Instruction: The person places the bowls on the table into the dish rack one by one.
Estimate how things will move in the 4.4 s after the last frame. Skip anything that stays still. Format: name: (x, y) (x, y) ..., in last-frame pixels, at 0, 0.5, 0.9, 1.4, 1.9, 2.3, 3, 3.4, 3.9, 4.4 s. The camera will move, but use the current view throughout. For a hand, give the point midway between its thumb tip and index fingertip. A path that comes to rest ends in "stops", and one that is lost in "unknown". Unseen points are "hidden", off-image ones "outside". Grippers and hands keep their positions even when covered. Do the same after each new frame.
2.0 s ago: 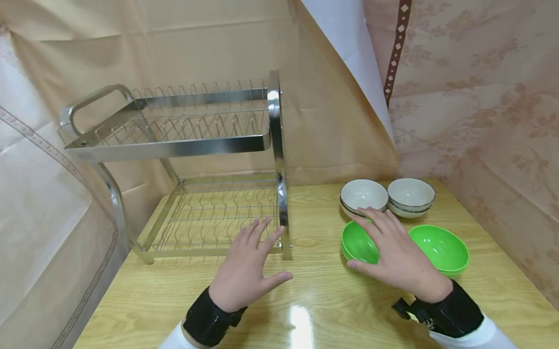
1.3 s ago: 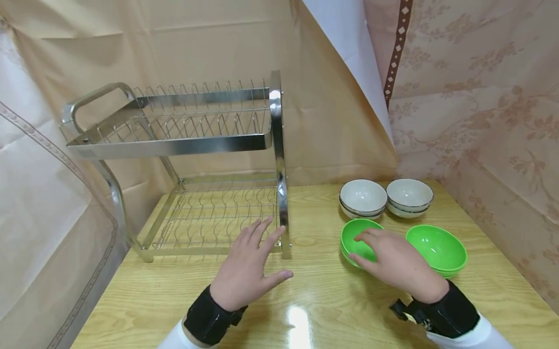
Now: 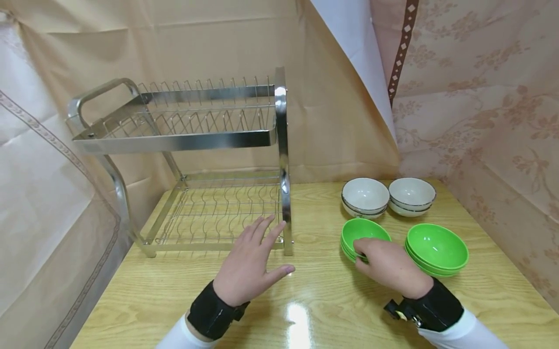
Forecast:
small green plastic bowl: (365, 234) (361, 229) (338, 231) (311, 259) (296, 252) (257, 219) (254, 191) (259, 183) (264, 182) (267, 183)
left hand: (291, 244) (287, 236) (291, 238) (297, 241) (280, 235) (243, 213) (252, 188) (259, 182) stops
right hand: (361, 260) (359, 252) (342, 263) (322, 293) (317, 286) (297, 302) (260, 297) (264, 295) (265, 292) (268, 288)

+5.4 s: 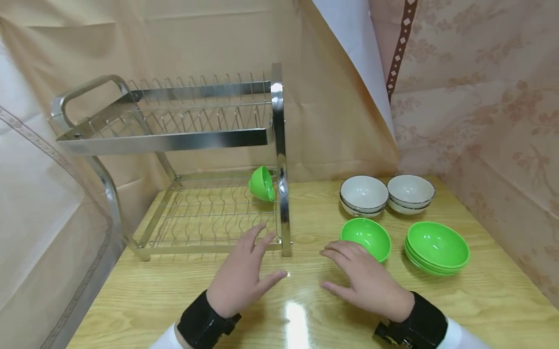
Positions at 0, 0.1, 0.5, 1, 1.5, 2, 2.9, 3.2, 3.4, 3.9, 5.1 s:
small green plastic bowl: (366, 238) (366, 238) (366, 238) (364, 237) (362, 236) (359, 232) (288, 268) (287, 267) (284, 267) (247, 241) (237, 183)
left hand: (282, 248) (289, 261) (295, 271) (292, 268) (291, 266) (283, 254) (274, 253) (272, 253) (268, 254) (231, 236) (237, 179)
right hand: (322, 267) (334, 262) (353, 253) (360, 263) (360, 261) (356, 258) (299, 304) (298, 302) (295, 299) (279, 289) (254, 292)

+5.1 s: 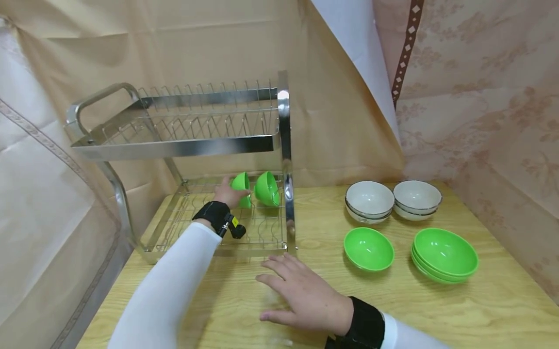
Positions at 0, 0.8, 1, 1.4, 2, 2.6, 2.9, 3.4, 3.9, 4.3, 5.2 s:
small green plastic bowl: (369, 249) (369, 249) (369, 249) (369, 249) (369, 249) (366, 248) (366, 249) (354, 249) (306, 271) (294, 278) (228, 238)
left hand: (242, 184) (243, 182) (255, 190) (282, 248) (298, 273) (299, 272) (299, 270) (293, 260) (285, 250) (286, 255) (223, 229)
right hand: (259, 297) (260, 295) (265, 291) (309, 272) (350, 258) (360, 268) (361, 270) (354, 272) (316, 297) (305, 308) (285, 302)

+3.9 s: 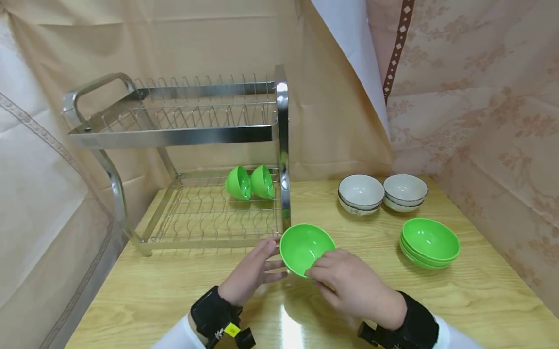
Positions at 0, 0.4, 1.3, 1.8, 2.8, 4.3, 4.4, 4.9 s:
small green plastic bowl: (307, 249) (296, 257) (230, 223) (206, 194) (214, 183) stops
left hand: (281, 239) (283, 243) (220, 220) (202, 190) (214, 178) (211, 177) (217, 180) (263, 240)
right hand: (311, 282) (301, 292) (282, 288) (252, 285) (256, 286) (259, 284) (261, 283) (295, 278)

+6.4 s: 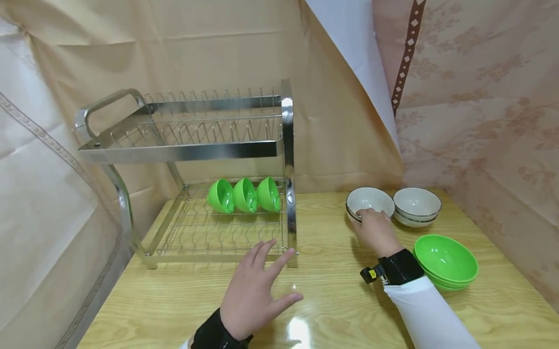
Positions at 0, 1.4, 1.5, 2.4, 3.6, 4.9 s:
white ceramic bowl with dark rim: (369, 203) (367, 202) (362, 205) (292, 267) (212, 244) (191, 190)
left hand: (299, 273) (289, 258) (284, 253) (272, 246) (197, 240) (195, 190)
right hand: (356, 218) (364, 212) (360, 219) (296, 301) (266, 293) (236, 271)

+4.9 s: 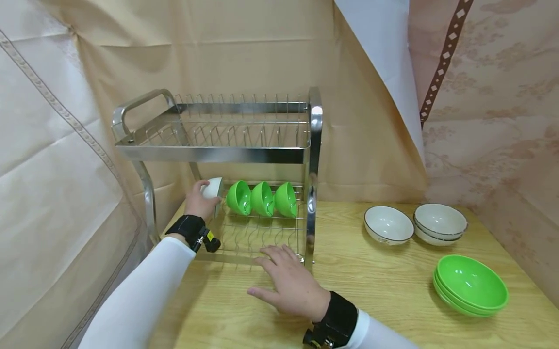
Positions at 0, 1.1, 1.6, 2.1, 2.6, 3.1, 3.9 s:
left hand: (214, 190) (212, 185) (211, 185) (229, 197) (302, 265) (317, 274) (311, 268)
right hand: (252, 274) (249, 272) (251, 272) (266, 278) (333, 292) (356, 281) (373, 237)

